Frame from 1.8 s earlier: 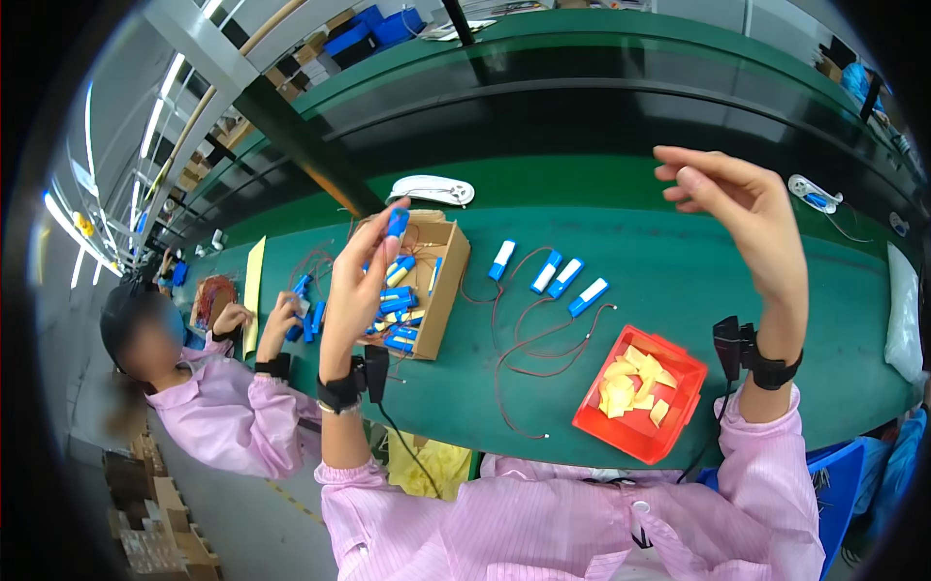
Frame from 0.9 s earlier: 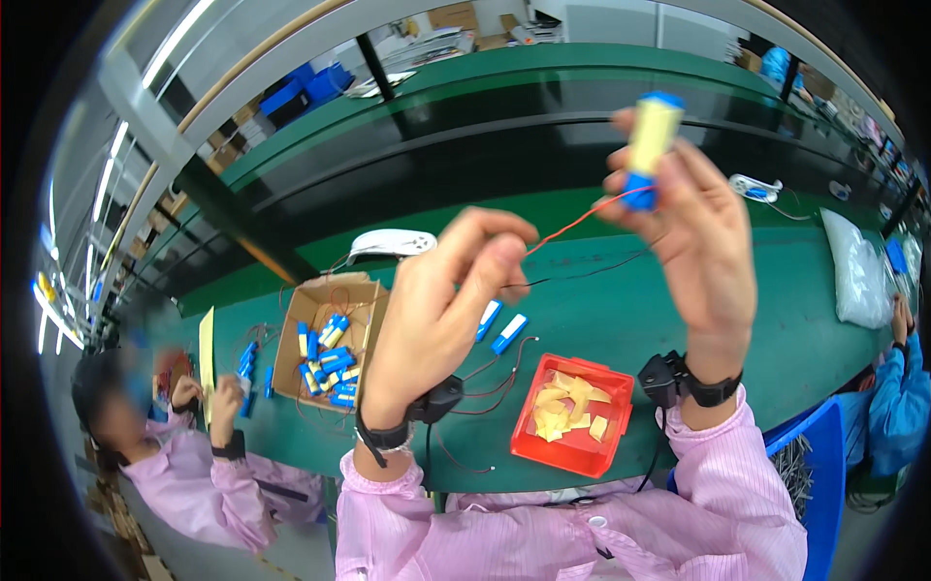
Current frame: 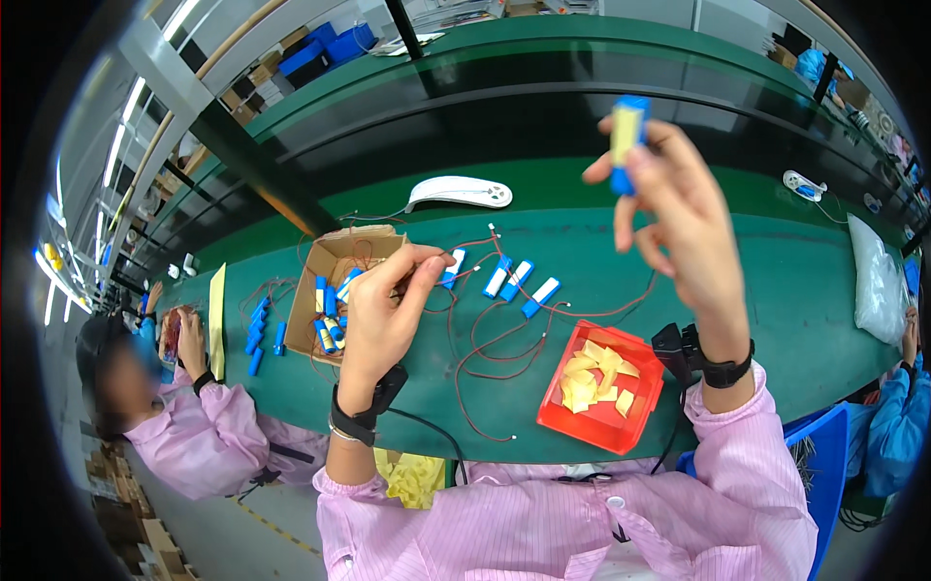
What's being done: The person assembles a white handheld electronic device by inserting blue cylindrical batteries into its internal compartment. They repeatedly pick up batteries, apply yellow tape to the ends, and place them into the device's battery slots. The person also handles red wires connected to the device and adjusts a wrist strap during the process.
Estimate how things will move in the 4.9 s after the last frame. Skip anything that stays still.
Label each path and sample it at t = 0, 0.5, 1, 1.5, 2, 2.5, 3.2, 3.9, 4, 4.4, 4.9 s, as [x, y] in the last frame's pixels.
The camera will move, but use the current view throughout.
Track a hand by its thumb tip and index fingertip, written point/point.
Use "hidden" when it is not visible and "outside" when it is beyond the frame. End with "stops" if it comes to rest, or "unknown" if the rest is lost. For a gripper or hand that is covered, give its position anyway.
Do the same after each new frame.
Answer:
blue cylindrical battery with wires: [627, 144] [479, 275] [479, 279] [522, 250] [540, 234] [782, 140] [696, 146] [685, 141] [684, 141] [719, 131] [870, 165]
yellow tape backing piece: [624, 137] [444, 284] [443, 302] [511, 258] [557, 238] [774, 127] [757, 139] [746, 133] [746, 134] [728, 144] [708, 293]
left hand: [436, 261]/[442, 260] [407, 258]/[415, 254] [433, 294]/[442, 289] [402, 299]/[403, 307] [410, 266]/[423, 271] [331, 304]/[323, 302] [696, 124]/[696, 112] [688, 123]/[684, 114] [687, 121]/[682, 115] [646, 130]/[650, 133] [640, 284]/[631, 291]
right hand: [638, 150]/[610, 131] [486, 279]/[467, 297] [486, 299]/[470, 287] [532, 265]/[516, 254] [555, 252]/[531, 245] [799, 143]/[749, 118] [709, 169]/[700, 135] [695, 170]/[693, 136] [692, 168]/[694, 134] [734, 147]/[716, 120] [858, 163]/[849, 145]

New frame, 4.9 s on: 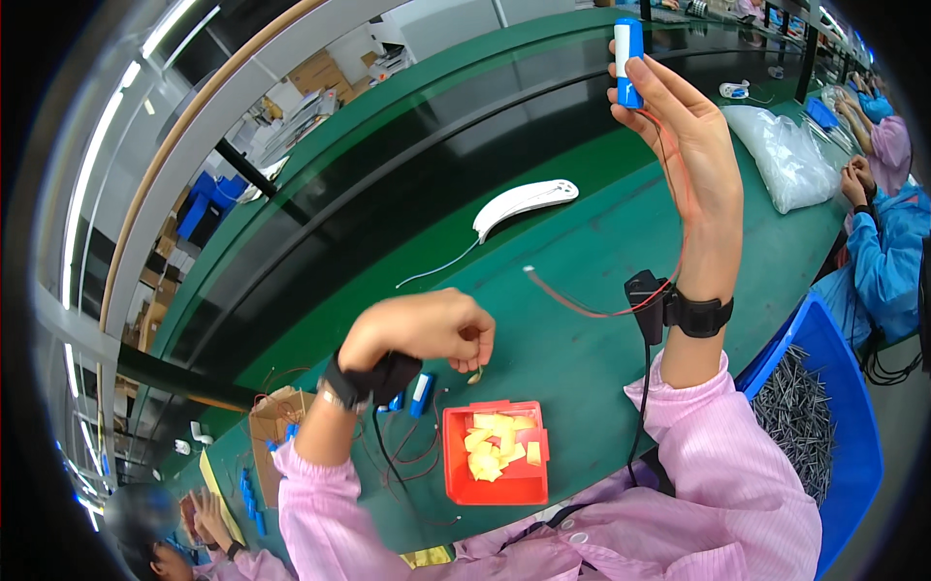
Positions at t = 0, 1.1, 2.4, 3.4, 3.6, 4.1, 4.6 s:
blue cylindrical battery with wires: [628, 64] [450, 146] [370, 169] [310, 327] stops
white plastic device housing: [524, 200] [407, 134] [384, 163] [325, 315] stops
yellow tape backing piece: [476, 375] [546, 333] hidden [533, 331] [537, 424] hidden hidden
left hand: [478, 353]/[479, 360] [448, 214]/[419, 162] [361, 198]/[395, 213] [321, 252]/[319, 240] [264, 348]/[274, 352] [324, 425]/[308, 412] [245, 435]/[258, 402]
right hand: [634, 70]/[620, 55] [460, 162]/[449, 123] [395, 242]/[389, 193] [521, 334]/[517, 330] [518, 433]/[503, 429] [439, 438]/[422, 426] [299, 409]/[275, 376]

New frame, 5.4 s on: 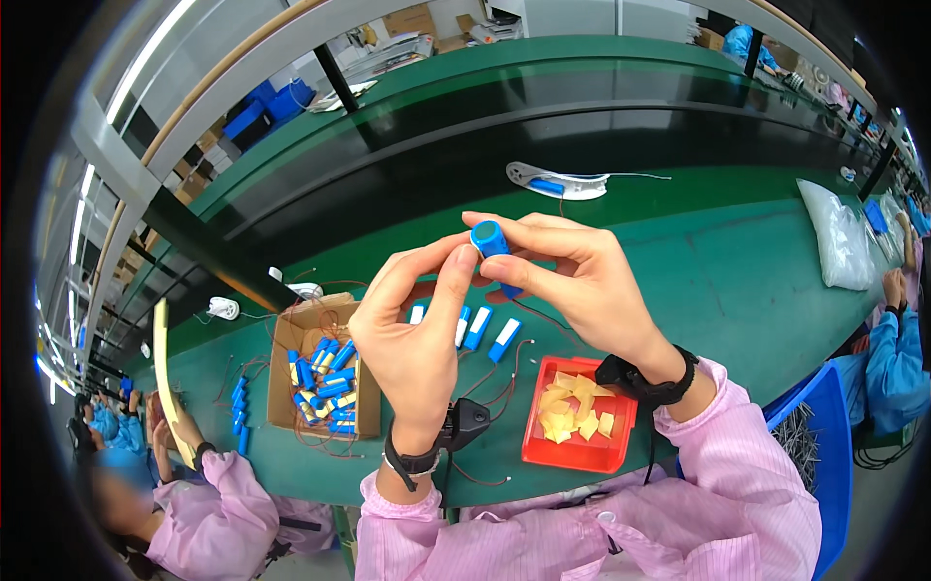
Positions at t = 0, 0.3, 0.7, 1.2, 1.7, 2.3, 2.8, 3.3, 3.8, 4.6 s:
blue cylindrical battery with wires: [496, 254] [498, 253] [507, 272] [503, 273] [510, 265] [512, 272] [512, 268] [511, 262] [508, 255] [520, 257]
left hand: [464, 256]/[460, 237] [469, 252]/[467, 234] [476, 267]/[476, 247] [474, 266]/[475, 258] [477, 262]/[481, 239] [475, 263]/[483, 238] [480, 262]/[487, 236] [481, 257]/[483, 231] [478, 260]/[471, 253] [469, 252]/[479, 243]
right hand: [495, 272]/[473, 222] [495, 276]/[477, 219] [505, 283]/[482, 228] [497, 291]/[477, 239] [505, 278]/[485, 224] [509, 284]/[487, 230] [509, 281]/[485, 225] [509, 275]/[491, 218] [503, 280]/[492, 215] [523, 261]/[493, 217]

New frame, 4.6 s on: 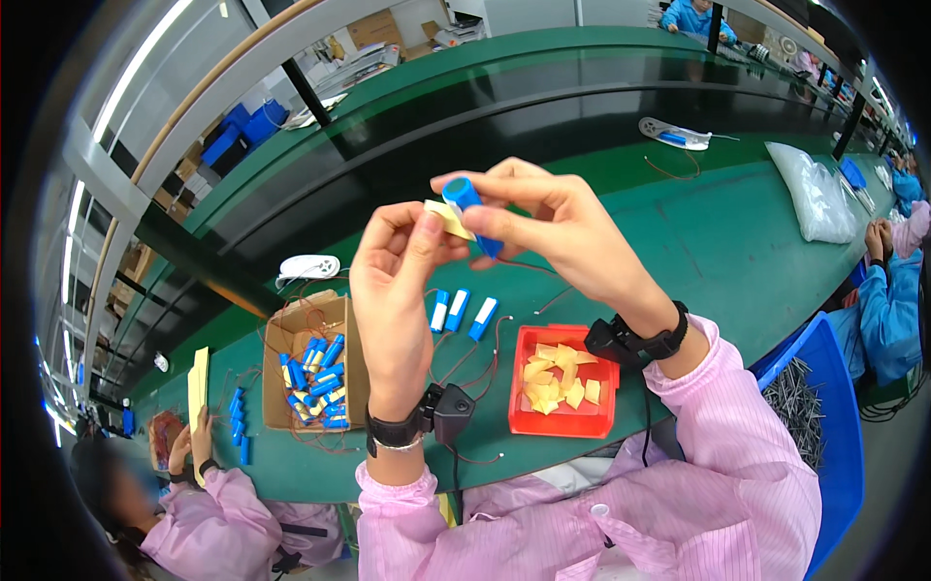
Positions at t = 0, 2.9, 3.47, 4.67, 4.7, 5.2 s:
blue cylindrical battery with wires: [473, 215] [707, 319] [521, 302] [546, 289] [545, 289] [533, 278]
white plastic device housing: hidden [349, 262] [496, 262] [544, 255] [543, 255] [549, 269]
left hand: [428, 218]/[439, 212] [339, 224]/[362, 206] [467, 307]/[490, 261] [515, 303]/[547, 262] [516, 304]/[547, 262] [548, 295]/[546, 266]
right hand: [473, 216]/[446, 184] [720, 303]/[707, 247] [532, 311]/[540, 253] [553, 305]/[562, 255] [553, 306]/[561, 256] [600, 288]/[591, 243]

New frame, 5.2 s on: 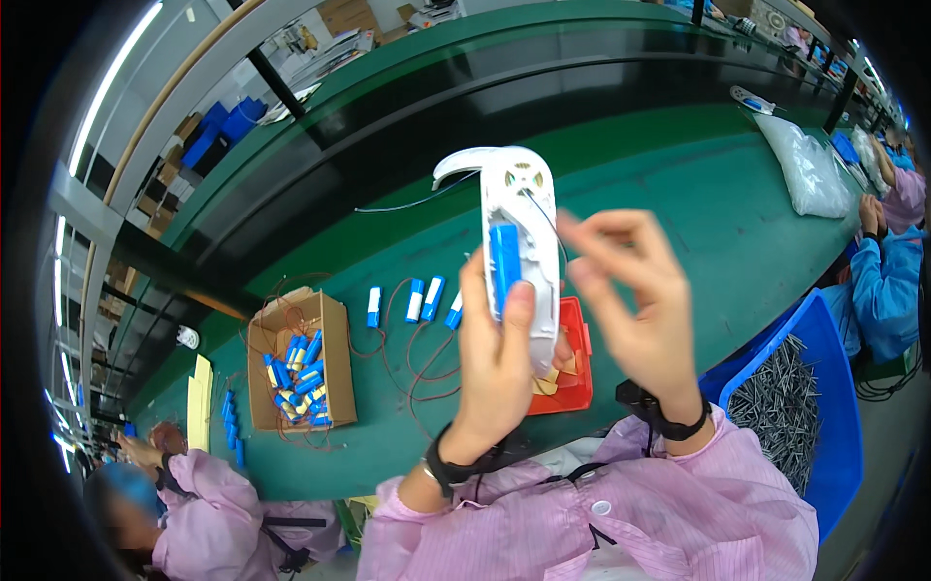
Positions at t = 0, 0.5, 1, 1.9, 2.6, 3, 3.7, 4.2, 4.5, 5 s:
white plastic device housing: [521, 254] [330, 109] [592, 88] stops
white plastic device housing: [463, 161] [463, 161] [463, 161] [537, 102] [470, 176] [477, 190] [479, 205] [466, 195] [506, 186] [479, 181]
blue cylindrical battery with wires: [415, 301] [415, 301] [415, 301] [429, 187] [422, 217] [440, 220] [445, 230] [448, 230] [471, 236] [469, 205]
red plastic tray of yellow scraps: [550, 360] [546, 377] [559, 392] stops
left hand: [520, 283]/[519, 250] [304, 94]/[312, 88] [431, 194]/[420, 191] [396, 205]/[396, 190] [402, 245]/[384, 207] [419, 253]/[394, 211] [413, 270]/[391, 243] [434, 264]/[417, 222] [457, 275]/[439, 228] [458, 232]/[446, 204]
right hand: [577, 273]/[566, 224] [580, 332]/[560, 314] [607, 160]/[601, 118] [589, 146]/[586, 91] [535, 230]/[513, 144] [547, 250]/[512, 159] [550, 265]/[510, 168] [539, 269]/[495, 161] [509, 247]/[500, 183] [500, 200]/[498, 167]

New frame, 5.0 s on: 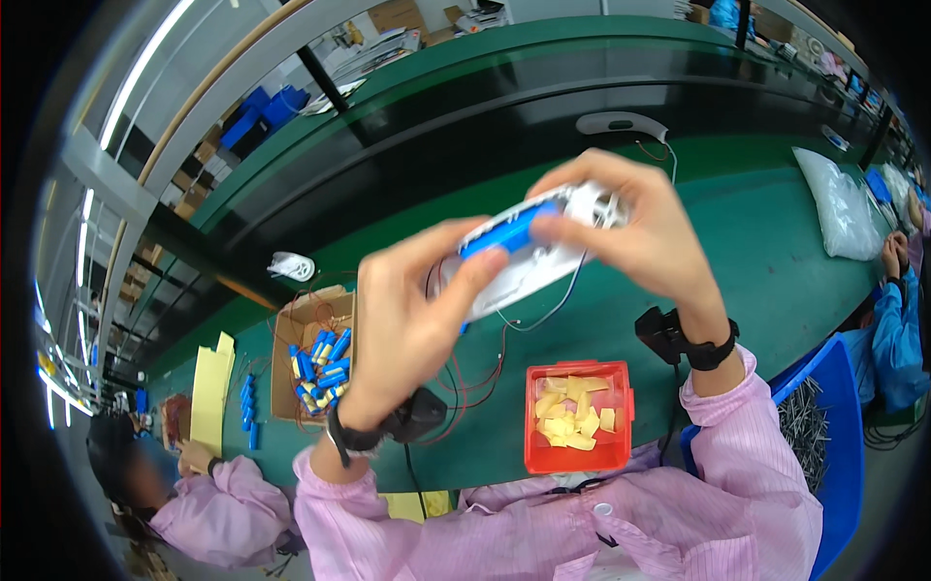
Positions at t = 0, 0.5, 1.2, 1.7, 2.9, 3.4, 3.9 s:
white plastic device housing: [531, 250] [477, 129] [459, 196] stops
blue cylindrical battery with wires: [509, 232] [535, 196] [555, 168] stops
blue cylindrical battery with wires: [457, 310] [457, 310] hidden hidden [372, 302] [399, 231] [452, 224]
white plastic device housing: [292, 266] [292, 266] [292, 266] [292, 266] [403, 128] [444, 196] [462, 245]
left hand: [497, 261]/[487, 230] [449, 96]/[464, 94] [472, 321]/[450, 305] [471, 309]/[461, 300] [382, 322]/[383, 322] [399, 273]/[366, 219] [426, 264]/[408, 222]
right hand: [542, 233]/[542, 197] [561, 173]/[516, 172] [556, 140]/[524, 143] [386, 215]/[386, 207] [497, 163]/[508, 121] [514, 257]/[498, 175] [515, 286]/[505, 205]

